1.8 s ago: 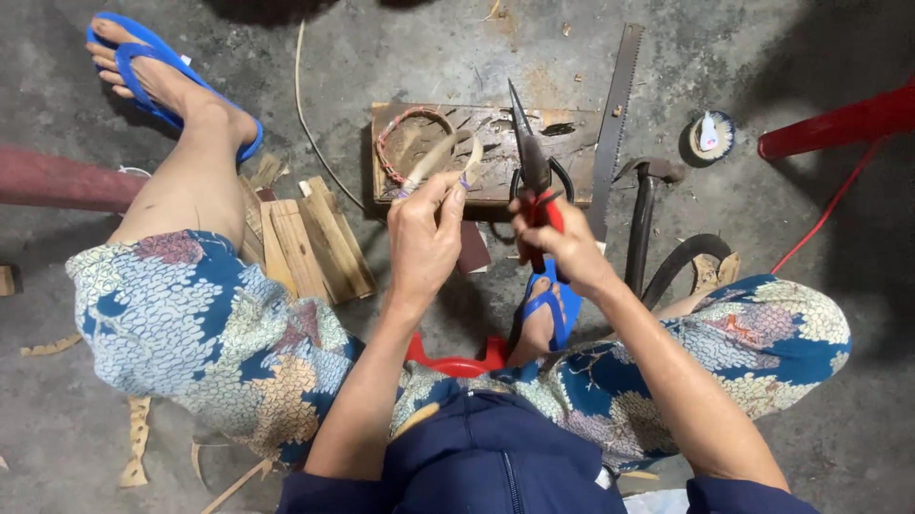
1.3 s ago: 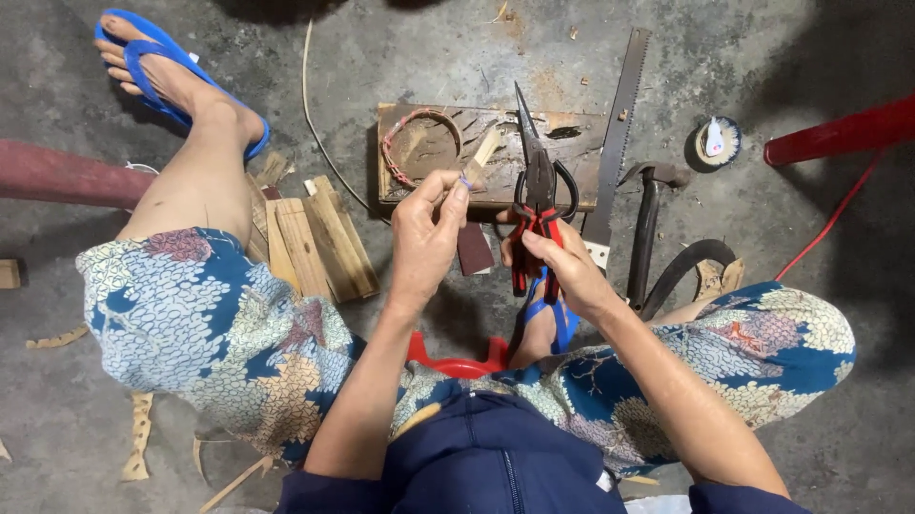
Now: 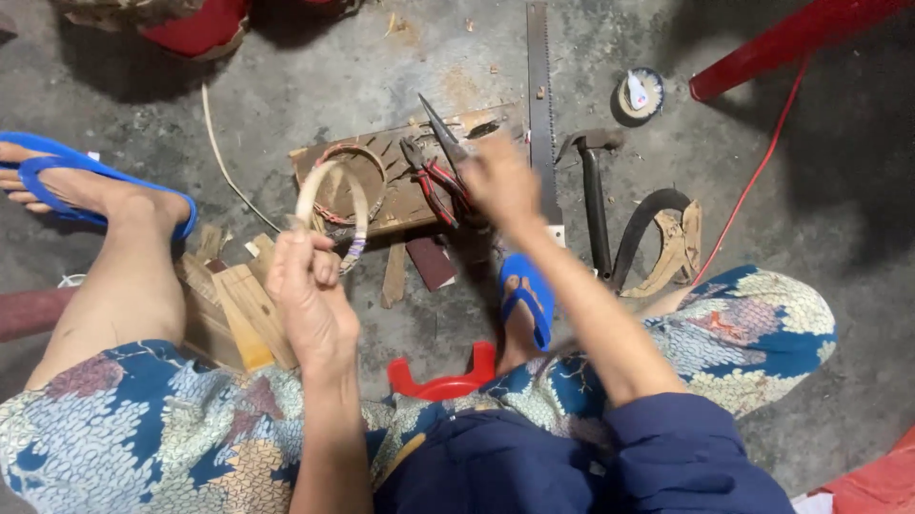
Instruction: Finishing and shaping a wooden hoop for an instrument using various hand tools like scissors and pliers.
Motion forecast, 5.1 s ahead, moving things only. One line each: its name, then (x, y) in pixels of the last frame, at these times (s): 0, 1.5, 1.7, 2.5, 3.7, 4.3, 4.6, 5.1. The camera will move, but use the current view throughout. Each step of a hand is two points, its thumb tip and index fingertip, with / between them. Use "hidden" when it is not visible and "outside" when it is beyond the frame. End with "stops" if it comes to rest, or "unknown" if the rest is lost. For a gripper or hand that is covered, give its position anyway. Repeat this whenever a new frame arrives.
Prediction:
pale wooden hoop with purple ties: (332, 217) (405, 243) (383, 246) (404, 288) (400, 300) (382, 282) (376, 274) (389, 311)
dark curved billhook knife: (633, 236) hidden outside (425, 360) (418, 356) (417, 358) (422, 355) (436, 344)
left hand: (298, 226)/(316, 245) (381, 267)/(407, 261) (372, 266)/(390, 278) (407, 329)/(409, 357) (400, 355)/(391, 381) (395, 361)/(399, 377) (396, 364)/(400, 372) (407, 358)/(411, 368)

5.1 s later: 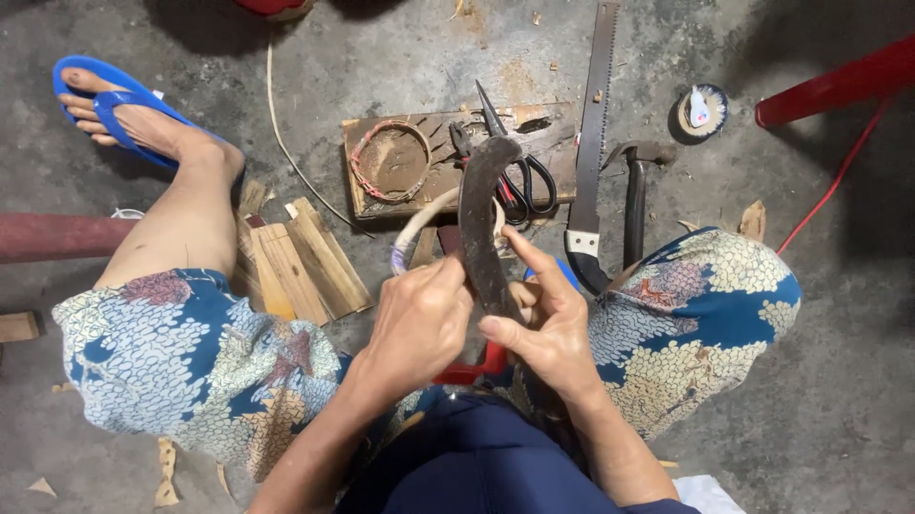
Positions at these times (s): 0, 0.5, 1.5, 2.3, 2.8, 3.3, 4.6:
pale wooden hoop with purple ties: (448, 243) (421, 235) (429, 235) (443, 217) (443, 203) (452, 237) (482, 260)
dark curved billhook knife: (488, 278) (485, 267) (551, 240) (487, 275) (488, 274) (489, 265) (480, 290)
left hand: (458, 288)/(460, 299) (464, 288)/(469, 303) (444, 266)/(447, 215) (460, 283)/(474, 279) (504, 304)/(483, 276) (496, 291)/(473, 305) (485, 286)/(488, 298)
right hand: (482, 322)/(512, 232) (477, 300)/(498, 234) (538, 284)/(564, 192) (485, 338)/(515, 222) (483, 344)/(513, 223) (481, 329)/(510, 245) (472, 350)/(497, 239)

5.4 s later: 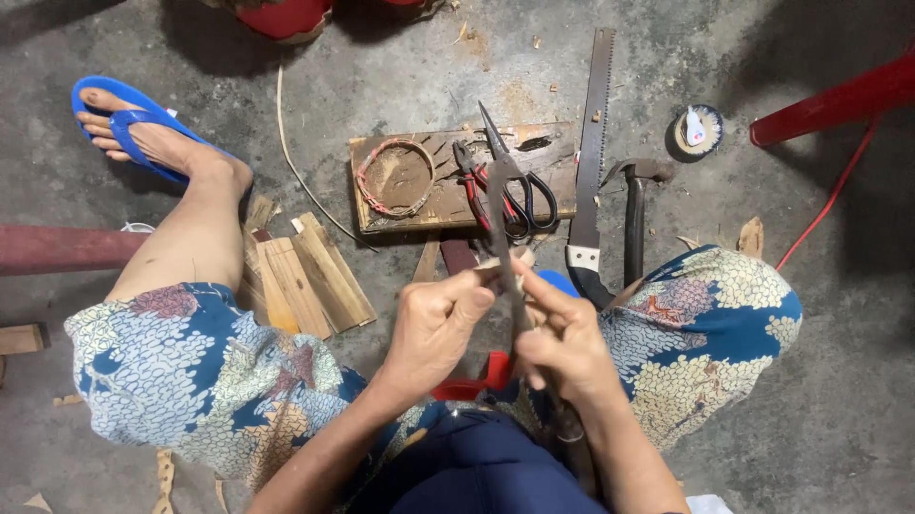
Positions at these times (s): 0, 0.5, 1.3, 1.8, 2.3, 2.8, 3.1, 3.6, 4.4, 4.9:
pale wooden hoop with purple ties: (493, 268) (483, 256) (471, 254) (481, 248) (482, 265) (506, 291) (508, 285) (511, 285) (458, 231) (419, 217)
dark curved billhook knife: (513, 293) (495, 302) (488, 301) (484, 283) (672, 267) (652, 263) (615, 272) (584, 281) (601, 279) (576, 285)
left hand: (493, 283)/(476, 331) (480, 287)/(493, 291) (495, 313)/(497, 288) (482, 278)/(480, 321) (423, 265)/(477, 258) (453, 281)/(468, 300) (435, 269)/(461, 294) (421, 258)/(467, 277) (396, 252)/(428, 219) (455, 275)/(471, 259)
right hand: (516, 340)/(516, 257) (498, 354)/(501, 256) (486, 347)/(506, 253) (471, 321)/(503, 249) (669, 264)/(712, 199) (652, 271)/(687, 191) (614, 277)/(607, 209) (588, 286)/(560, 284) (607, 278)/(572, 237) (585, 297)/(547, 238)

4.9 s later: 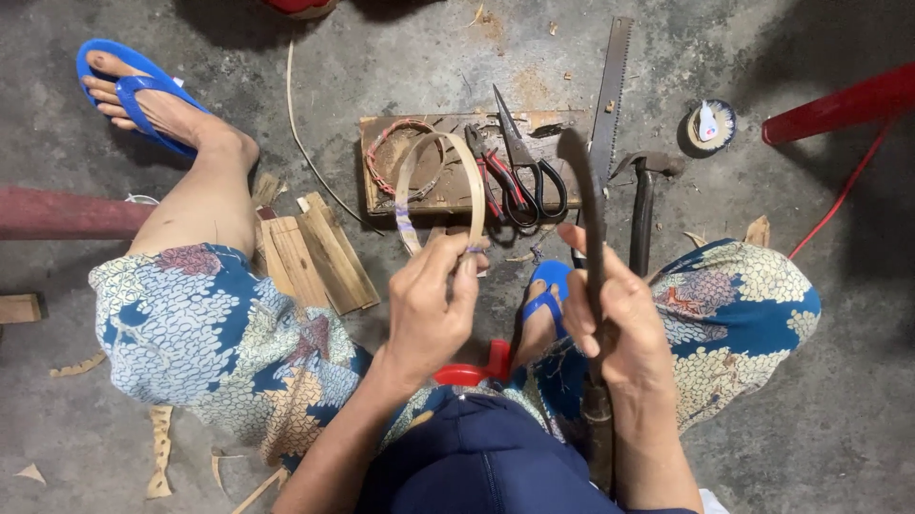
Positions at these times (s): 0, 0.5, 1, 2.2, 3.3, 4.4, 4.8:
pale wooden hoop with purple ties: (440, 197) (462, 222) (458, 231) (470, 259) (499, 231) (490, 297) (455, 318)
dark curved billhook knife: (595, 271) (501, 292) (496, 291) (549, 293) (489, 302) (552, 296) (571, 297)
left hand: (474, 257)/(490, 241) (472, 298)/(482, 296) (472, 296)/(477, 301) (452, 251)/(461, 243) (478, 295)/(497, 272) (467, 264)/(487, 256) (434, 243)/(466, 239)
right hand: (605, 282)/(566, 225) (504, 334)/(526, 242) (498, 334)/(512, 254) (566, 313)/(517, 244) (488, 349)/(505, 258) (551, 326)/(545, 226) (582, 334)/(532, 247)

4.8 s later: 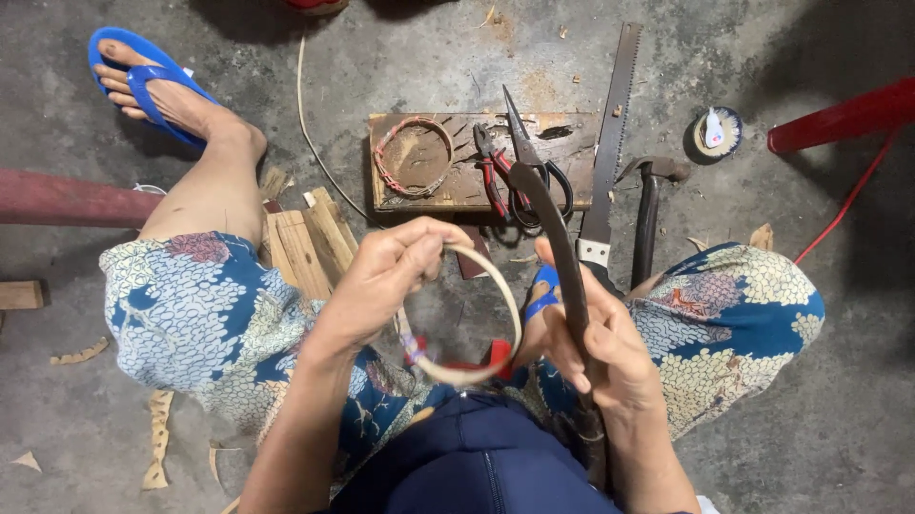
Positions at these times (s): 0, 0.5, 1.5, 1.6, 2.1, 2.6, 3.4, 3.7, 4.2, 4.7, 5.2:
pale wooden hoop with purple ties: (457, 313) (472, 239) (491, 243) (497, 242) (511, 262) (460, 223) (474, 225) (458, 212) (469, 202) (433, 179) (435, 179)
dark curved billhook knife: (573, 293) (573, 287) (551, 288) (525, 302) (556, 297) (806, 327) hidden hidden hidden hidden (611, 244)
left hand: (438, 238)/(469, 235) (438, 239)/(454, 248) (466, 265)/(471, 286) (478, 272)/(474, 298) (471, 274)/(499, 266) (394, 221)/(419, 218) (406, 231)/(421, 228) (389, 222)/(403, 218) (395, 212)/(409, 208) (363, 194)/(378, 186) (367, 195)/(382, 187)
right hand: (584, 328)/(534, 244) (586, 307)/(544, 238) (565, 323)/(523, 257) (545, 341)/(505, 262) (578, 314)/(532, 277) (835, 306)/(861, 248) (674, 255)/(669, 251) (640, 282)/(639, 279) (638, 274)/(646, 277) (639, 251)/(655, 260) (607, 253)/(635, 259)

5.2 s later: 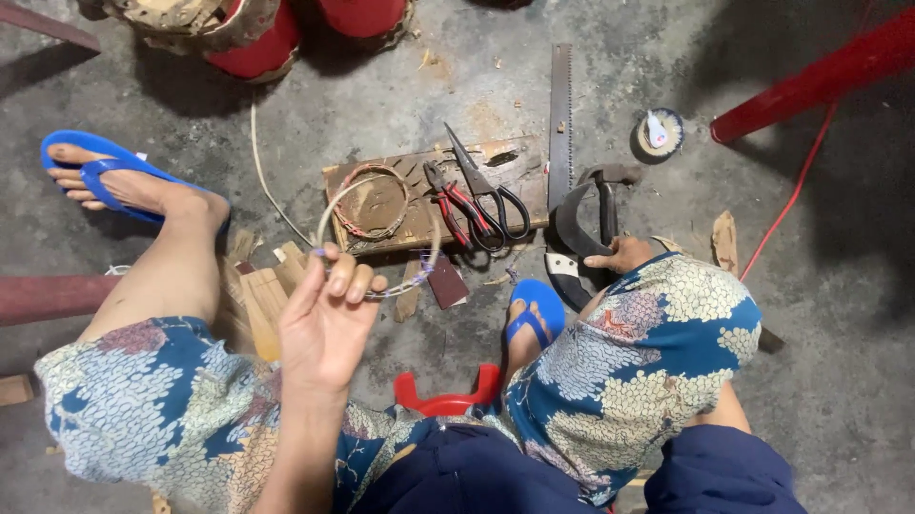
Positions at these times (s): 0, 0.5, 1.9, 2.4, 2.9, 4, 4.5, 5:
pale wooden hoop with purple ties: (377, 234) (403, 248) (451, 317) (441, 332) (434, 322) (447, 323) (446, 309) (443, 268)
dark curved billhook knife: (586, 250) (599, 251) (555, 304) (555, 304) (555, 304) hidden hidden hidden
left hand: (312, 262)/(324, 253) (337, 270)/(351, 265) (392, 298)/(404, 280) (392, 297)/(400, 284) (379, 294)/(391, 274) (379, 309)/(415, 320) (355, 302)/(420, 289) (392, 324)/(436, 302)
right hand: (583, 260)/(612, 262) (605, 258)/(635, 241) (473, 261)/(440, 250) (459, 280)/(430, 270) (463, 266)/(433, 254) (432, 259)/(425, 244) (449, 230)/(465, 249) (455, 202)/(467, 215)

